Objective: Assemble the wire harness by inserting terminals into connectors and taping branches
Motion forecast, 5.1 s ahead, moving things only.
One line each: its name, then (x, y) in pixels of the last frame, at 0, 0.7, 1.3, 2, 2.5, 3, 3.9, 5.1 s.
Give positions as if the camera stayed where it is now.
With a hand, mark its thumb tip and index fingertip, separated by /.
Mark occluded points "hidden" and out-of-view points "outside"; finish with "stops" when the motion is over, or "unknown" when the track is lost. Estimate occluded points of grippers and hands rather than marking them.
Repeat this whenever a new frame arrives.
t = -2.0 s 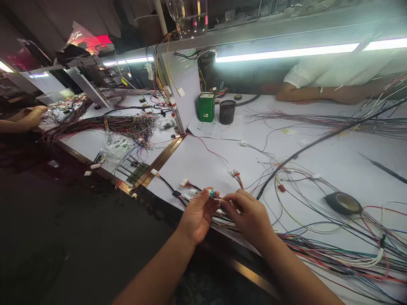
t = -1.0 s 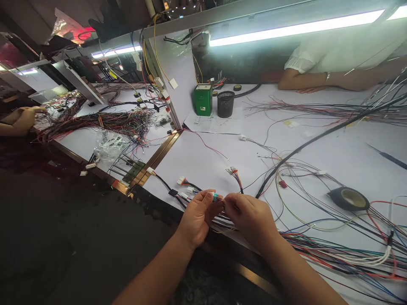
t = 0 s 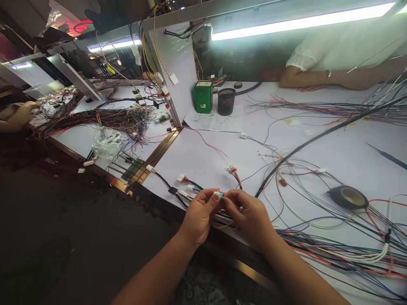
multicolored wire harness with black branches: (281, 233) (281, 233) (280, 232) (264, 223) (259, 227) (266, 221) (267, 225) (278, 235)
small teal and white connector: (219, 195) (219, 195) (211, 187) (208, 184) (210, 178) (206, 187) hidden (212, 202)
left hand: (218, 194)/(218, 191) (218, 194)/(218, 192) (211, 192)/(209, 184) (207, 181)/(206, 180) (210, 174)/(210, 174) (206, 186)/(207, 183) (231, 187)/(230, 174) (208, 196)/(212, 195)
right hand: (226, 200)/(225, 201) (226, 200)/(223, 201) (215, 201)/(215, 188) (243, 187)/(243, 176) (253, 222)/(239, 219) (284, 214)/(273, 208) (306, 192)/(297, 181) (224, 213)/(221, 212)

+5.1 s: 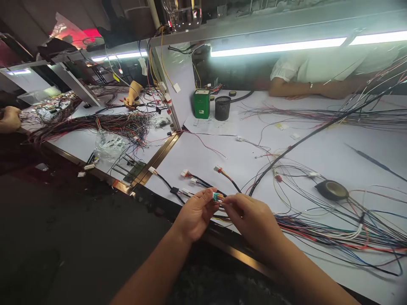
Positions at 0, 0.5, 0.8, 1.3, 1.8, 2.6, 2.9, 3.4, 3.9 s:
multicolored wire harness with black branches: (275, 221) (277, 221) (278, 220) (280, 222) (277, 219) (278, 215) (270, 214) (272, 214) (276, 218)
small teal and white connector: (215, 197) (216, 194) (217, 196) (220, 197) (221, 198) (208, 188) (204, 181) (227, 191) (238, 200)
left hand: (212, 191)/(214, 190) (212, 191)/(214, 190) (213, 191)/(215, 191) (216, 195)/(218, 192) (220, 198)/(220, 193) (214, 189)/(212, 182) (210, 182)/(210, 176) (245, 207)/(249, 193) (256, 214)/(254, 215)
right hand: (226, 205)/(224, 205) (229, 202)/(228, 204) (230, 204)/(228, 206) (231, 205)/(229, 207) (228, 204)/(225, 205) (228, 209)/(220, 202) (301, 208)/(292, 200) (312, 218)/(305, 214) (308, 196)/(304, 198)

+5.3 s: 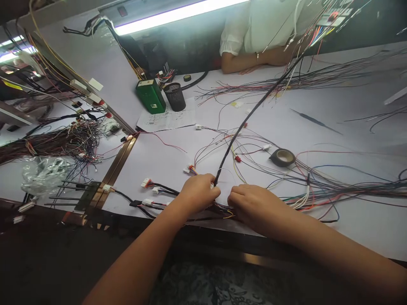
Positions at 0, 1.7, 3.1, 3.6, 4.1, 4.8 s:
multicolored wire harness with black branches: (228, 211) (226, 216) (226, 217) (226, 216) (230, 216) (219, 213)
left hand: (214, 188)/(214, 188) (212, 199)/(214, 198) (212, 201)/(214, 201) (212, 199)/(213, 199) (212, 197)/(214, 195) (211, 195)/(214, 192)
right hand: (236, 207)/(235, 210) (222, 200)/(222, 202) (230, 213)/(231, 217) (224, 201)/(225, 205) (233, 201)/(239, 205) (221, 229)/(223, 233)

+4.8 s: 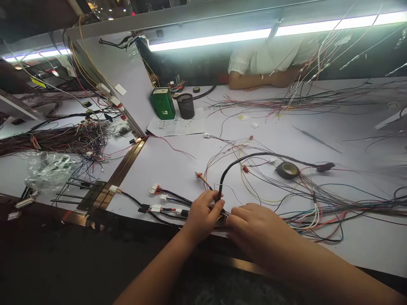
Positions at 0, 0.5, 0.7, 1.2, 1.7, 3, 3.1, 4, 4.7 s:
multicolored wire harness with black branches: (231, 219) (241, 225) (238, 223) (232, 222) (235, 223) (241, 231) (241, 232) (239, 216) (237, 224)
small teal and white connector: (212, 204) (213, 205) (213, 204) hidden hidden (211, 205) hidden hidden (178, 201)
left hand: (222, 202)/(224, 198) (222, 201)/(223, 197) (222, 202)/(224, 198) (194, 198)/(195, 187) (208, 196)/(212, 188) (217, 210)/(223, 198) (213, 208)/(223, 194) (183, 221)/(184, 225) (182, 203)/(183, 195)
right hand: (233, 236)/(235, 240) (235, 249)/(218, 238) (236, 236)/(229, 240) (239, 216)/(230, 210) (245, 210)/(236, 197) (237, 210)/(231, 207) (241, 197)/(238, 193) (237, 188)/(228, 186) (198, 201)/(195, 201)

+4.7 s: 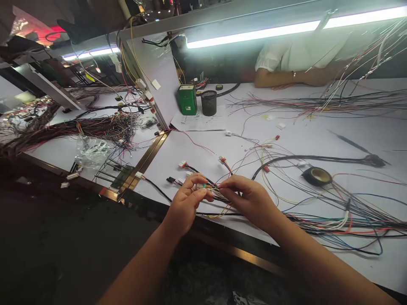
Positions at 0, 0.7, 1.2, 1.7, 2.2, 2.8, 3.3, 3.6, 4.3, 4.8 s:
multicolored wire harness with black branches: (261, 215) (268, 219) (271, 218) (270, 218) (274, 218) (271, 218) (253, 211) (253, 210) (263, 215) (259, 212)
small teal and white connector: (202, 187) (205, 190) (207, 193) (209, 194) (209, 194) (211, 197) (204, 180) (200, 177) (211, 181) (201, 180)
left hand: (206, 189)/(207, 182) (201, 190)/(201, 185) (205, 194)/(204, 190) (210, 197)/(207, 190) (210, 196)/(208, 191) (211, 198)/(209, 193) (205, 180)/(211, 179) (204, 176)/(209, 177) (219, 187)/(219, 177) (209, 183)/(206, 176)
right hand: (221, 190)/(218, 190) (218, 194)/(215, 198) (219, 197)/(219, 201) (216, 197)/(216, 202) (219, 198)/(218, 201) (216, 200)/(217, 205) (231, 182)/(230, 167) (236, 180)/(240, 171) (217, 193)/(210, 189) (230, 194)/(226, 199)

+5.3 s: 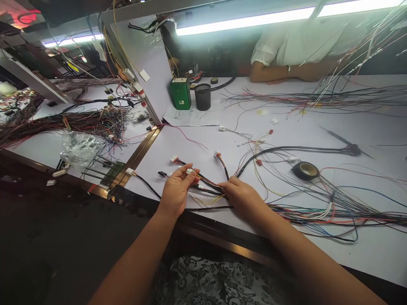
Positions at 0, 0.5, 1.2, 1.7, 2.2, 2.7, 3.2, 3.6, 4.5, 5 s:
multicolored wire harness with black branches: (248, 204) (248, 204) (252, 202) (248, 204) (247, 203) (247, 203) (255, 201) (245, 204) (239, 209) (241, 210)
small teal and white connector: (191, 172) (189, 178) (186, 185) stops
left hand: (196, 172)/(192, 166) (198, 185)/(195, 171) (203, 203)/(205, 198) (215, 191)/(217, 182) (251, 146)/(250, 138) (243, 142)/(241, 139) (242, 143)/(249, 153) (185, 225)/(192, 218) (186, 214)/(186, 208) (192, 216)/(190, 212)
right hand: (226, 191)/(217, 187) (259, 176)/(254, 171) (230, 196)/(223, 193) (285, 148)/(272, 141) (274, 128)/(266, 123) (268, 143)/(271, 150) (321, 195)/(337, 200) (220, 220)/(213, 218) (201, 212)/(198, 214) (202, 210)/(201, 213)

